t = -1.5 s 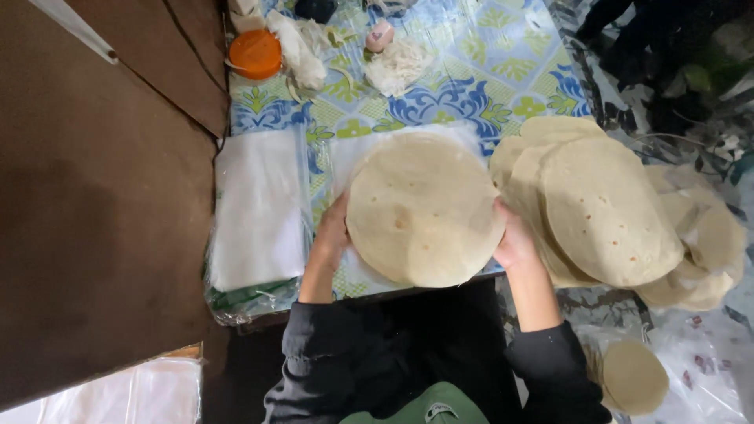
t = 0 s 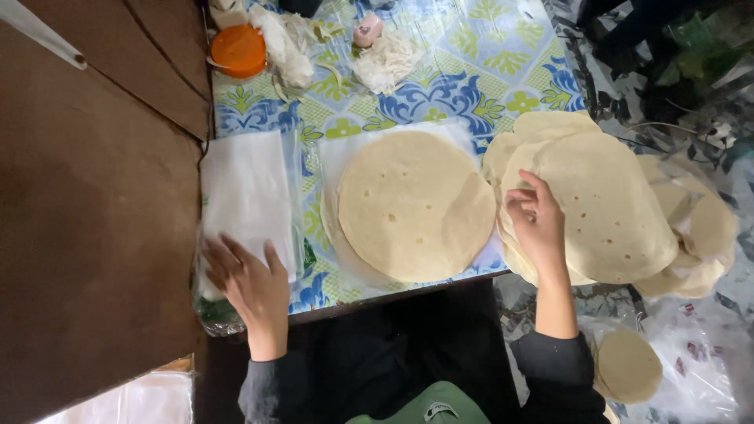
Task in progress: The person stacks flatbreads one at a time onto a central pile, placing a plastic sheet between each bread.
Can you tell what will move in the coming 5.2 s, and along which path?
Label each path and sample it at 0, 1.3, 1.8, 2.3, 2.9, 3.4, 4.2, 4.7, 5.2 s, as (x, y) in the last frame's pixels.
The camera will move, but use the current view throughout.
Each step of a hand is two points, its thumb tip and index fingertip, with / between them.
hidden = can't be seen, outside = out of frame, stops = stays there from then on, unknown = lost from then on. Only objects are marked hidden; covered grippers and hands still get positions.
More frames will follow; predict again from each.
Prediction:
clear plastic sheet: (250, 210) (346, 238) (378, 260) (418, 245) (415, 199) (419, 203) (413, 211) stops
left hand: (266, 241)/(226, 231) (386, 298)/(376, 265) (364, 270)/(357, 246) (386, 241)/(375, 230) (362, 195)/(362, 194) (350, 181)/(347, 189) (355, 245)/(348, 246) (405, 215)/(395, 193) (425, 213)/(388, 174)
right hand: (510, 203)/(520, 175) (380, 237)/(368, 214) (414, 230)/(413, 196) (433, 249)/(426, 243) (474, 173)/(469, 166) (490, 165)/(503, 147) (488, 227)/(494, 202) (476, 181)/(482, 161) (467, 183)/(473, 157)

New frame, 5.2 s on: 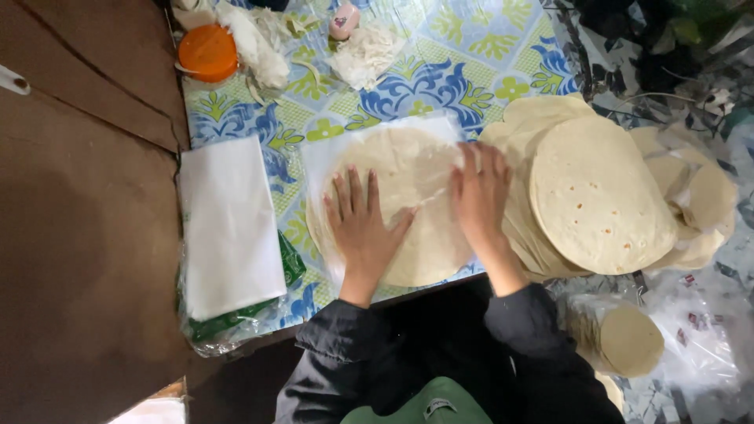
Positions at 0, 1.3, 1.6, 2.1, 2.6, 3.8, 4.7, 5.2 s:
large round flatbread: (601, 194) (615, 189) (626, 191) (617, 190) (611, 188) hidden (554, 381) (403, 195)
left hand: (411, 209)/(368, 170) (397, 209)/(385, 205) (486, 221)/(479, 198) (521, 218)/(531, 193) (517, 217)/(559, 191) (520, 220)/(544, 189) (474, 316)/(474, 270) (332, 231)/(336, 231)
right hand: (453, 173)/(458, 145) (533, 184)/(544, 183) (539, 185)/(549, 182) (545, 179)/(560, 176) (619, 191)/(621, 196) unknown

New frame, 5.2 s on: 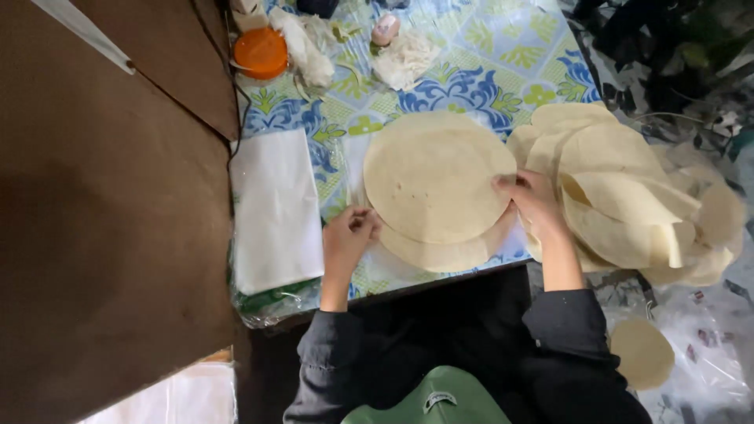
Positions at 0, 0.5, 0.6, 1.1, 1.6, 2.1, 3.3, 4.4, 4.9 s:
large round flatbread: (438, 179) (432, 191) (432, 190) (430, 196) stops
clear plastic sheet: hidden hidden hidden (267, 207) (267, 207) (271, 206) (351, 199) (427, 204) (431, 192)
left hand: (371, 209)/(374, 210) (380, 205)/(367, 213) (381, 206)/(367, 212) (365, 213)/(356, 213) (289, 249)/(239, 250) (303, 244)/(273, 236) (350, 222)/(327, 201) (377, 198)/(367, 182) (384, 177)/(377, 176)
right hand: (499, 178)/(497, 175) (479, 209)/(479, 204) (477, 218)/(478, 214) (474, 231)/(490, 201) (504, 229)/(524, 194) (454, 241)/(456, 211) (378, 210)/(366, 170) (490, 212)/(457, 178) (499, 174)/(497, 155)

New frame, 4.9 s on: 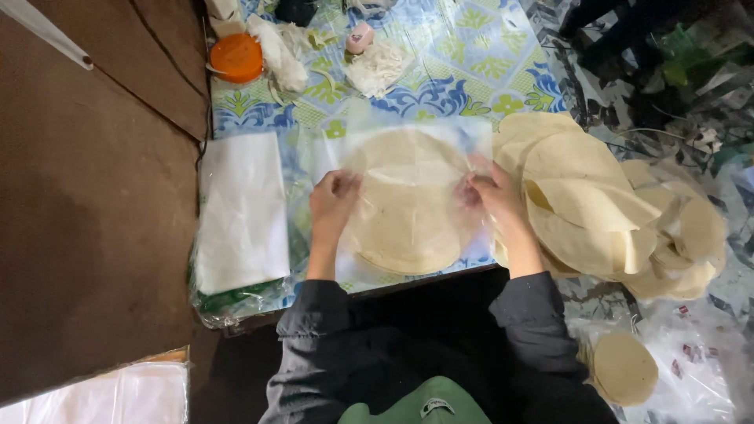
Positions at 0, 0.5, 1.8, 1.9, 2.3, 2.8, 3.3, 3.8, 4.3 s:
left hand: (359, 179)/(353, 178) (331, 199)/(313, 186) (344, 206)/(334, 209) (340, 213)/(332, 218) (354, 239)/(342, 242) (352, 242)/(337, 248) (328, 164)/(322, 173) (331, 165)/(315, 159) (394, 201)/(362, 165)
right hand: (472, 176)/(471, 158) (462, 188)/(468, 159) (474, 224)/(494, 177) (475, 223)/(494, 178) (475, 228)/(490, 183) (473, 225)/(488, 180) (457, 147)/(464, 119) (460, 145)/(462, 114) (410, 179)/(421, 146)

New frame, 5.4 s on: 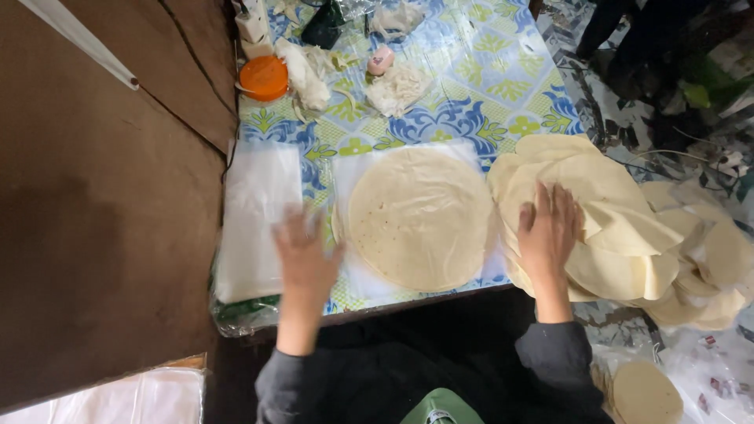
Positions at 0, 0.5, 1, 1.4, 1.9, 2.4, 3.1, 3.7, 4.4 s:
large round flatbread: (607, 226) (608, 240) (632, 260) (568, 314) (498, 305) (474, 303) (416, 217) stops
left hand: (346, 242)/(320, 210) (386, 268)/(375, 241) (383, 276)/(372, 249) (422, 300)/(389, 249) (423, 312)/(428, 292) (389, 287)/(394, 283) (367, 213)/(348, 192) (362, 205)/(340, 186) (359, 210)/(330, 189)
right hand: (526, 207)/(543, 181) (587, 244)/(571, 215) (636, 240)/(630, 234) (622, 290)/(617, 268) (558, 292)/(531, 276) (539, 263)/(531, 249) (466, 184)/(466, 181) (469, 177)/(472, 175) (468, 190)/(484, 174)

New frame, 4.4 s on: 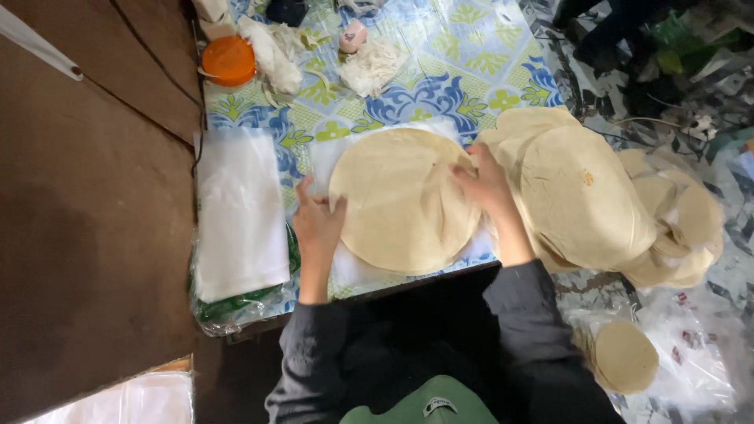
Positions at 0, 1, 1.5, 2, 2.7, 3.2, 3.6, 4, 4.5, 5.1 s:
clear plastic sheet: (242, 213) (268, 206) (401, 226) (426, 274) (393, 189) (397, 202) stops
left hand: (342, 198)/(309, 177) (295, 240)/(287, 225) (419, 290)/(410, 260) (367, 254)/(386, 223) (344, 181)/(309, 159) (346, 234)/(292, 202) (347, 255)/(304, 220) (345, 255)/(325, 216) (376, 254)/(385, 231) (377, 251)/(383, 230)
right hand: (453, 169)/(469, 151) (424, 212)/(426, 181) (419, 213)/(402, 189) (435, 272)/(403, 269) (459, 162)/(453, 146) (474, 204)/(488, 165) (482, 216)/(488, 182) (482, 217)/(492, 178) (520, 192)/(537, 177) (525, 192)/(534, 187)

